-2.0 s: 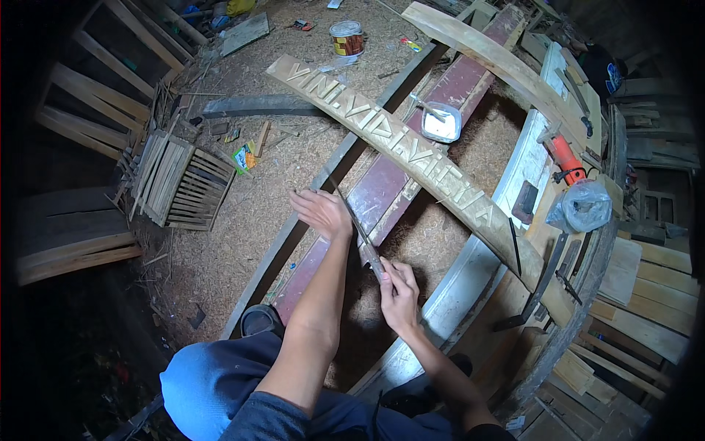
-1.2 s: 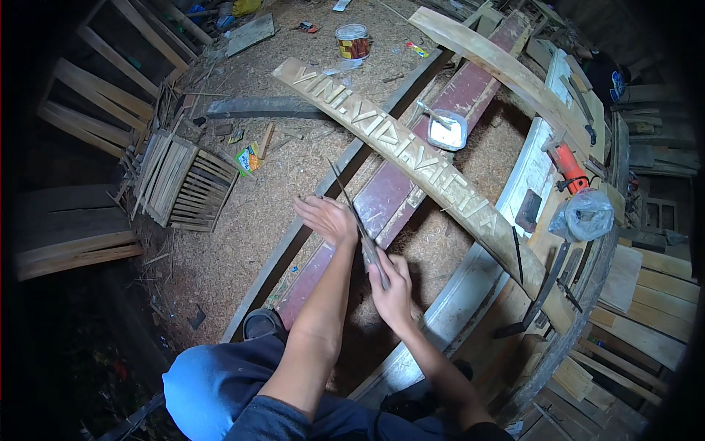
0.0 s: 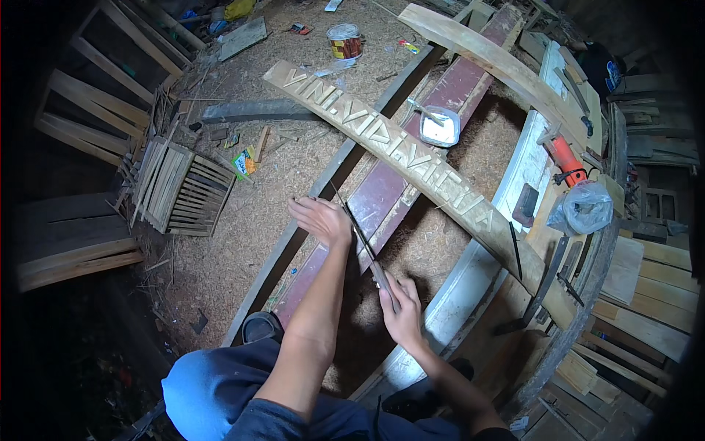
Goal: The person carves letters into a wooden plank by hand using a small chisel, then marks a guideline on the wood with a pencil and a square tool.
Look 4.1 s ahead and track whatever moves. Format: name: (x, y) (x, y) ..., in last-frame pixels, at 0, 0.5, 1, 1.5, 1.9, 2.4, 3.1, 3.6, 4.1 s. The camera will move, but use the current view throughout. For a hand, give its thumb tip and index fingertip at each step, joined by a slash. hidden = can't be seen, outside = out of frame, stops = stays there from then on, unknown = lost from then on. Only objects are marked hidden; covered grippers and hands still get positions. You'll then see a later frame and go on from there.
hand saw with wooden handle: (367, 245) (369, 228) (371, 250) (367, 230) (363, 228) (368, 241) stops
right hand: (380, 286)/(385, 266) (381, 275)/(384, 257) (383, 284)/(388, 265) (379, 271)/(384, 252) (378, 273)/(383, 254) (384, 283)/(388, 264) stops

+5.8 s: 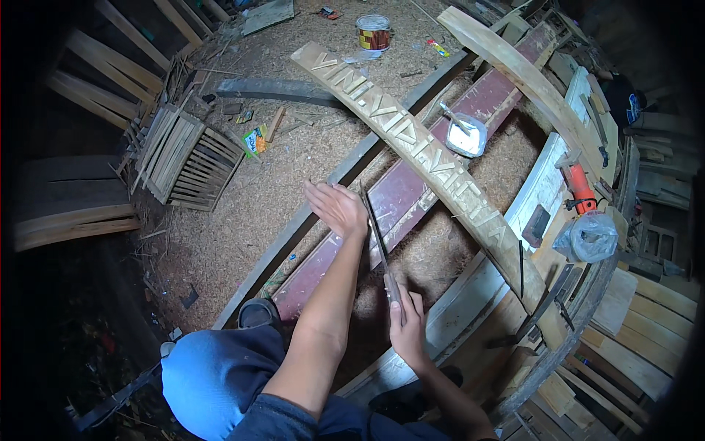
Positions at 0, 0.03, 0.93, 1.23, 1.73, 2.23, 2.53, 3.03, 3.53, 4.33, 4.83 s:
hand saw with wooden handle: (380, 247) (383, 250) (380, 220) (380, 236) (387, 244) (383, 243) (380, 242) (380, 219) (378, 226) (376, 216) (382, 213)
right hand: (392, 290)/(395, 270) (394, 292)/(396, 272) (389, 278)/(394, 252) (396, 285)/(398, 260) (401, 297)/(404, 271) (397, 286)/(399, 261) (396, 285)/(398, 262) (390, 270)/(394, 244) (392, 277)/(395, 251) (386, 265)/(391, 240) (388, 265)/(393, 240)

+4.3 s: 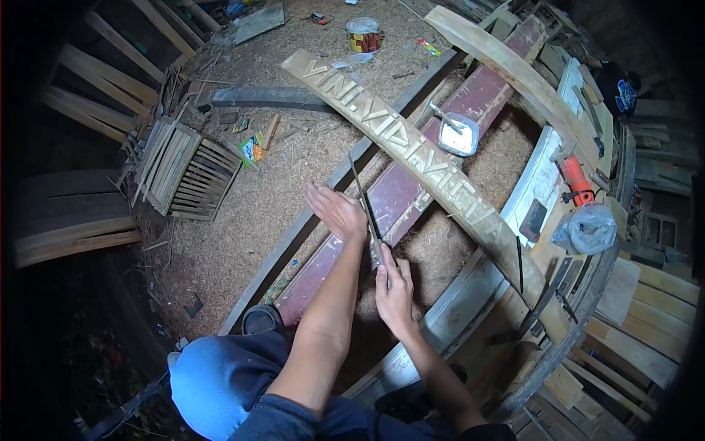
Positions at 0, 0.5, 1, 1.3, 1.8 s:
hand saw with wooden handle: (370, 220) (376, 217) (376, 247) (377, 247) (377, 231)
right hand: (382, 267)/(386, 243) (384, 268)/(388, 243) (391, 292)/(393, 268) (391, 290)/(393, 266) (385, 280)/(391, 257)

